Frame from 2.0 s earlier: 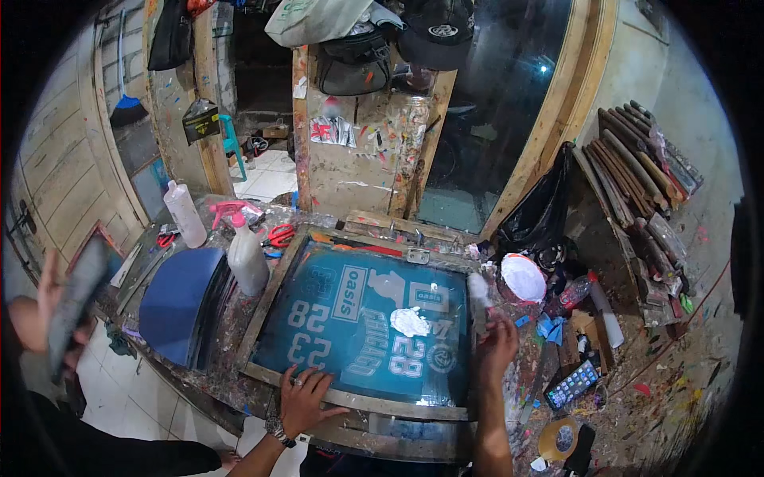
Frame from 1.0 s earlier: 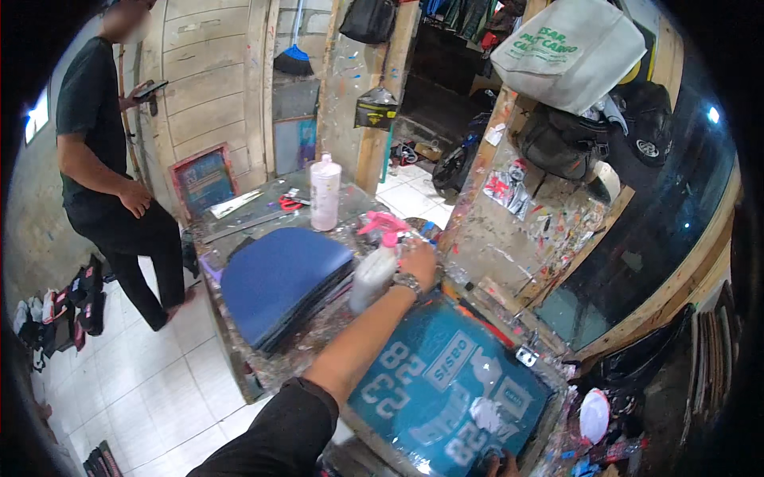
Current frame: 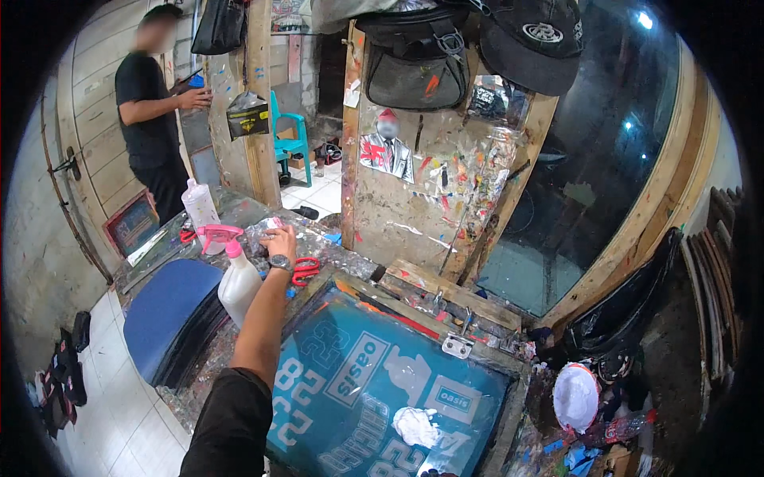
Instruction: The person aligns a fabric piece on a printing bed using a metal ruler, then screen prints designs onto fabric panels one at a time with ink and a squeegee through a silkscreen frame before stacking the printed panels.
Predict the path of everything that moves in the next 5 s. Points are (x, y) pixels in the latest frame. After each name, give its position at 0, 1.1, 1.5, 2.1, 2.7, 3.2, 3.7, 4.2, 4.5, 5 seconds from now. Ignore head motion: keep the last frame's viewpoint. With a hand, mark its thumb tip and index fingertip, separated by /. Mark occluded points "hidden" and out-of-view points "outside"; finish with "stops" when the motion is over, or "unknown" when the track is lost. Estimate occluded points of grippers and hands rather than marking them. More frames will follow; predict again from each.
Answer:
wooden silkscreen frame with teal mesh: (388, 394) (377, 404) (380, 402) (376, 401) (376, 403) (376, 399) (375, 401) (378, 399) (379, 402) (385, 399)
small ink-stained squeegee: (275, 224) (444, 401) (421, 415) outside (421, 414) outside outside (427, 407) outside outside
left hand: (285, 233)/(280, 224) outside/(293, 431) (301, 474)/(294, 447) (301, 475)/(294, 449) outside/(292, 452) (298, 476)/(295, 452) (300, 474)/(294, 455) outside/(297, 456) (302, 475)/(294, 453) (294, 464)/(285, 433)
right hand: outside (454, 418)/(467, 397) (436, 421)/(440, 404) outside (438, 426)/(434, 413) outside outside (437, 416)/(445, 407) outside outside

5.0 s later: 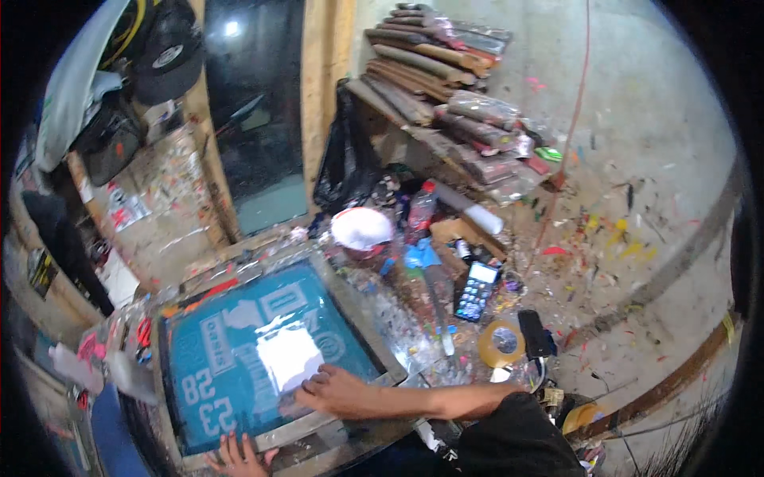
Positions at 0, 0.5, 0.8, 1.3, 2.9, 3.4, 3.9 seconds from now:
wooden silkscreen frame with teal mesh: (257, 352) (252, 307) (225, 226) (190, 200) (105, 280) (105, 280) (137, 235)
small ink-stained squeegee: (298, 402) (513, 302) (521, 293) (496, 277) hidden hidden hidden
left hand: (272, 448)/(238, 433) (164, 380)/(132, 367) (101, 250)/(89, 227) (105, 174)/(101, 149) (111, 434)/(95, 428) unknown
right hand: (317, 398)/(302, 386) (522, 316)/(513, 312) (520, 308)/(515, 307) (529, 314)/(521, 311) unknown

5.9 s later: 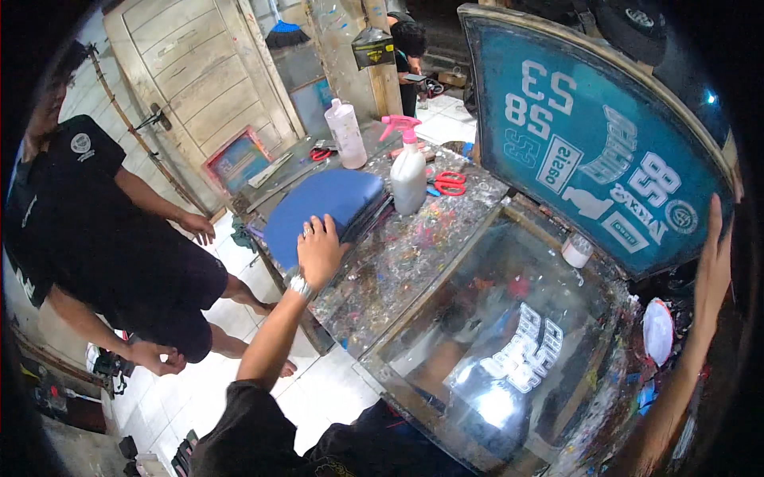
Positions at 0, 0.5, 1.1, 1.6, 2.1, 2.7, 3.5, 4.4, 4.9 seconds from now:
wooden silkscreen frame with teal mesh: (597, 149) (603, 169) stops
navy blue fabric panel: (320, 209) (409, 309) (497, 366) (508, 355) stops
metal ruler: hidden hidden hidden (613, 466) (567, 402) (557, 397) outside (550, 396) (545, 395)
left hand: (337, 239)/(325, 214) (374, 302)/(372, 271) (456, 373)/(475, 350) (464, 369)/(479, 339) stops

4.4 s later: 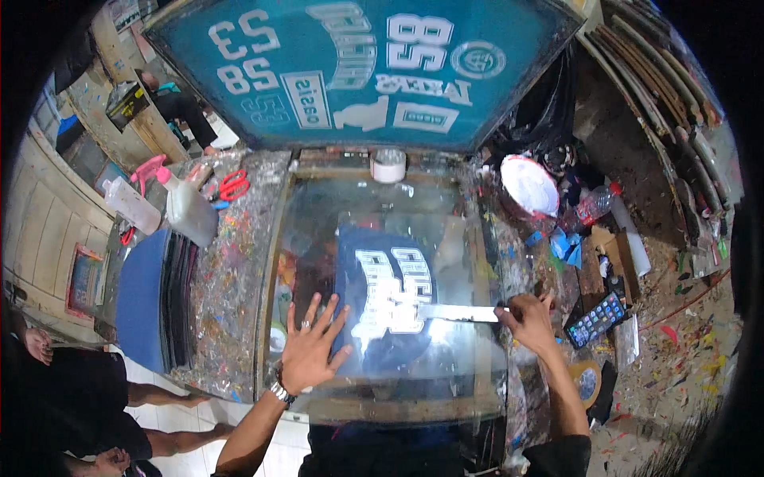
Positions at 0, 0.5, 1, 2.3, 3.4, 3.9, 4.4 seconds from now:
metal ruler: (460, 312) (455, 313) (458, 314) (463, 309) (460, 307) (495, 296) (396, 402)
right hand: (499, 311)/(510, 311) (488, 309)/(508, 308) (489, 307)/(508, 308) (490, 303)/(507, 305) (487, 302)/(507, 305) (488, 359)/(485, 348) (383, 444)/(385, 421)

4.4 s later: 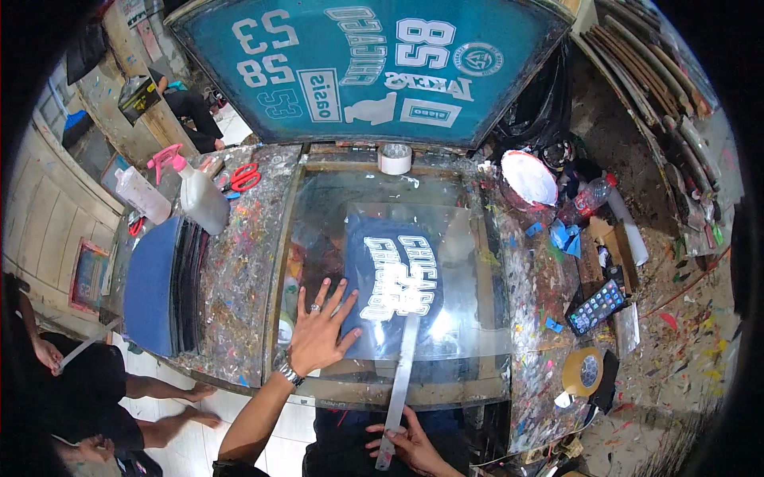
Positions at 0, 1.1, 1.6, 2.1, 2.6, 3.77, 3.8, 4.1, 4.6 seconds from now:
metal ruler: (400, 388) (388, 386) (387, 387) (403, 380) (405, 304) (385, 305) stops
right hand: (387, 430)/(389, 407) (381, 421)/(370, 423) (381, 420)/(370, 421) (396, 418)/(383, 417) (406, 327)/(390, 325) (384, 331)/(369, 330) stops

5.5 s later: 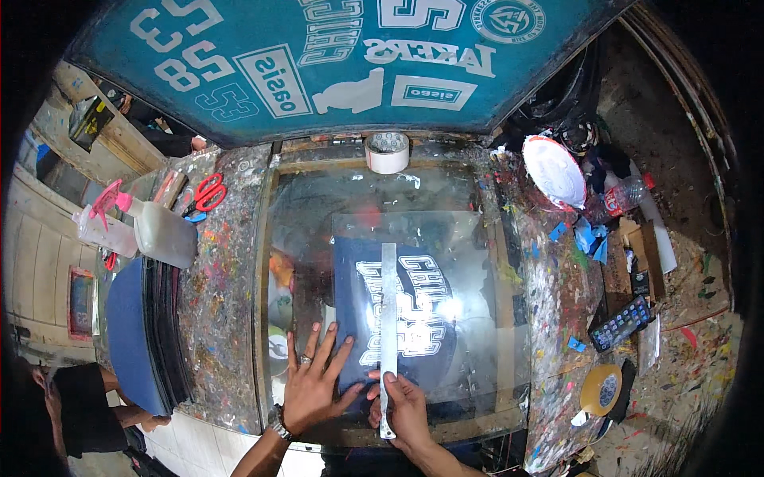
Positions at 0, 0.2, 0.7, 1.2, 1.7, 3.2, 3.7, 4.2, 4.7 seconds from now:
metal ruler: (389, 340) (388, 339) (390, 340) (390, 340) (401, 382) (405, 408) (510, 378) (528, 370) (553, 343)
right hand: (390, 372)/(371, 373) (390, 373)/(371, 373) (390, 375)/(370, 375) (389, 373)/(371, 373) (403, 451)/(393, 445) (406, 458)/(395, 456) (475, 438)/(466, 432) (489, 429)/(481, 426) (513, 418)/(503, 413)

